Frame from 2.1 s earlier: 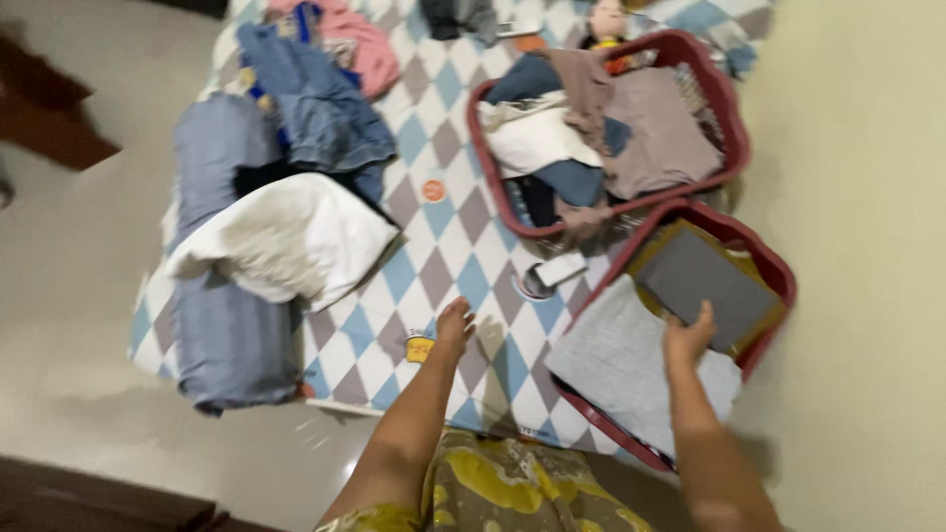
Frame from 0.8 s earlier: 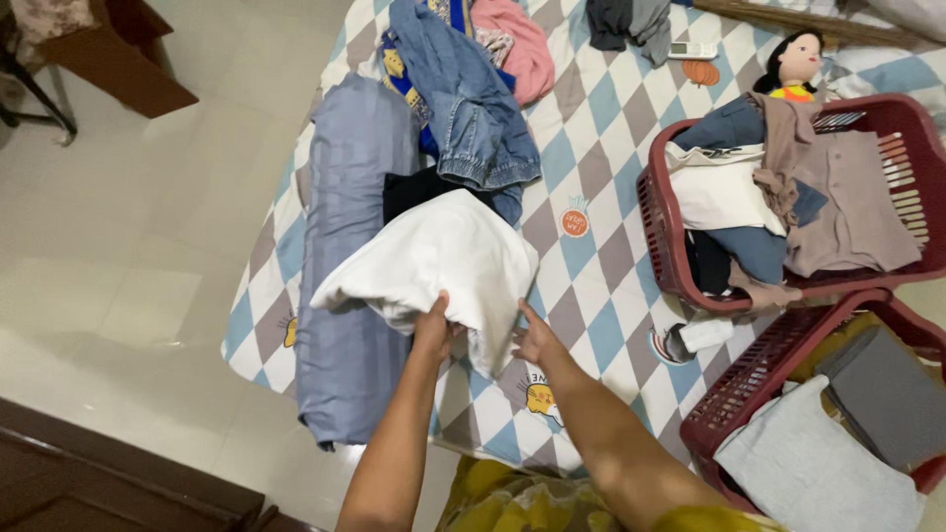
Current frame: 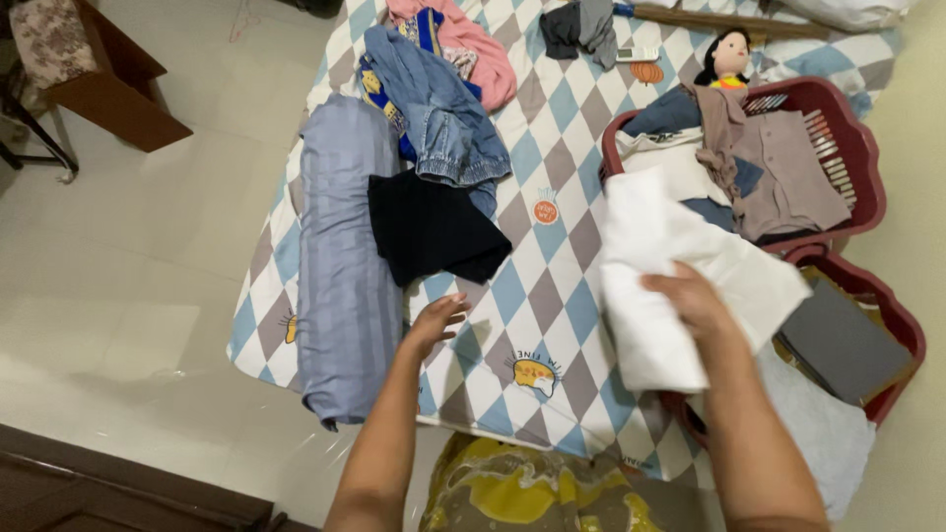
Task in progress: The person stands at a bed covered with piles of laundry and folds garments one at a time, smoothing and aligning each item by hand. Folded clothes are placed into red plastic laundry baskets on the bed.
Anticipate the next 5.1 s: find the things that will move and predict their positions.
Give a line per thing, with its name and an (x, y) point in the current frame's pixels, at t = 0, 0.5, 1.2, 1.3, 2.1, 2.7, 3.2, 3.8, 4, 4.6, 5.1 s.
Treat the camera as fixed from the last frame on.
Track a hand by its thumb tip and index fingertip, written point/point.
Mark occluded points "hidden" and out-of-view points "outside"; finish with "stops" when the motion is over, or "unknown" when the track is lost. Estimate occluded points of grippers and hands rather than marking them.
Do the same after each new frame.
white garment: (680, 281) (543, 330) (579, 320) (584, 322) (799, 457) (797, 430) (802, 426) (821, 439) stops
black shorts: (433, 228) (433, 228) (433, 228) (433, 228) (433, 228) (433, 228) (433, 228) (433, 228) (433, 228) (446, 237) (462, 237)
left hand: (454, 299)/(463, 297) (457, 331)/(450, 320) (567, 339)/(539, 329) (577, 334)/(557, 321) (849, 474)/(872, 473) (821, 401)/(846, 364) (745, 443)/(763, 407) (574, 363)/(560, 357) (495, 344)/(478, 342) (416, 259)/(381, 260) (527, 268)/(519, 239)
right hand: (643, 280)/(635, 269) (496, 349)/(489, 337) (617, 356)/(624, 341) (622, 359)/(627, 343) (823, 508)/(837, 478) (870, 487)/(882, 478) (798, 469)/(864, 458) (676, 401)/(681, 365) (615, 379)/(618, 348) (531, 341)/(531, 321) (529, 265)/(544, 252)

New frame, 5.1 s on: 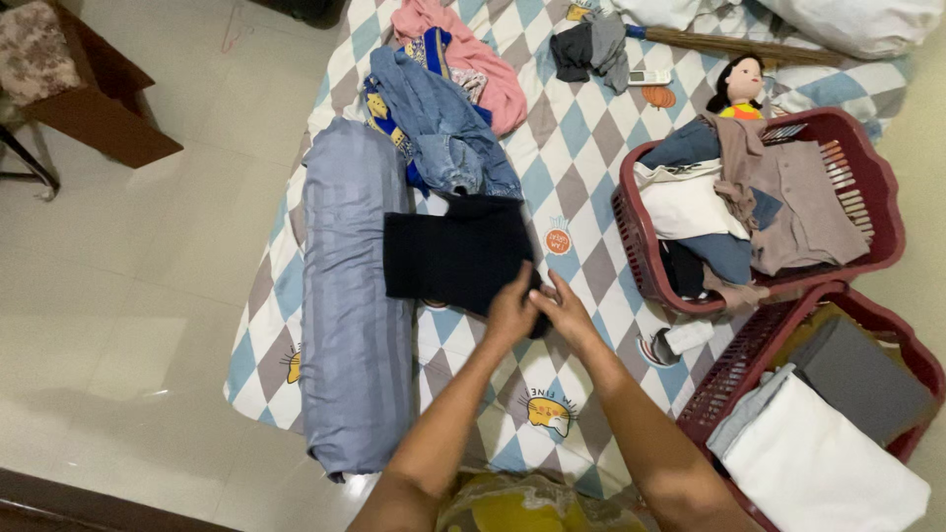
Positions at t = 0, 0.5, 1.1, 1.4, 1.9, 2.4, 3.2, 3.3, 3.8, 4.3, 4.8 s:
black shorts: (463, 260) (543, 280) (595, 375) (563, 351) (559, 351) (612, 354) (891, 430) (937, 423) outside (719, 397) (719, 397)
red laundry basket of folded clothes: (820, 414) (820, 414) (820, 414) (820, 414) (820, 414) (820, 414) (820, 414) (820, 414) (820, 414) (820, 414) (844, 410)
left hand: (534, 297)/(525, 265) (493, 314)/(491, 294) (588, 419)/(574, 401) (523, 348)/(530, 351) (550, 350)/(505, 316) (618, 367)/(606, 348) (847, 329)/(865, 353) (865, 333)/(879, 356) (920, 347)/(919, 280) (812, 387)/(806, 347) (737, 372)/(716, 367)
right hand: (536, 293)/(550, 278) (563, 280)/(549, 278) (661, 404)/(659, 405) (587, 370)/(599, 361) (616, 404)/(616, 390) (665, 398)/(684, 377) outside outside outside outside (938, 435)/outside

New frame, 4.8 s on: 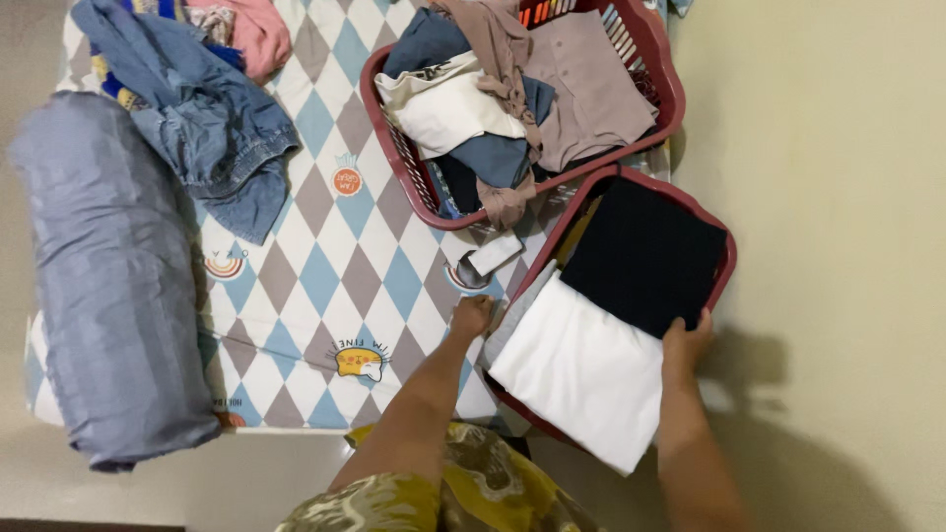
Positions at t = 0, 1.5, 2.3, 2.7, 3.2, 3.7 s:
red laundry basket of folded clothes: (610, 310) (609, 313) (421, 353) (410, 342) stops
blue denim garment: (207, 118) (207, 118) (207, 118) (207, 118) (207, 118) (170, 123)
small white phone-like device: (495, 254) (523, 286) hidden hidden hidden hidden
left hand: (501, 300)/(493, 297) (519, 309)/(502, 300) (335, 288)/(332, 281) (275, 283)/(277, 271) (184, 204)/(185, 209) (164, 173)/(186, 167)
right hand: (684, 316)/(703, 306) (675, 311)/(686, 316) (462, 394)/(513, 378) (292, 302)/(301, 266) (268, 278)/(278, 253) (276, 272)/(289, 244)

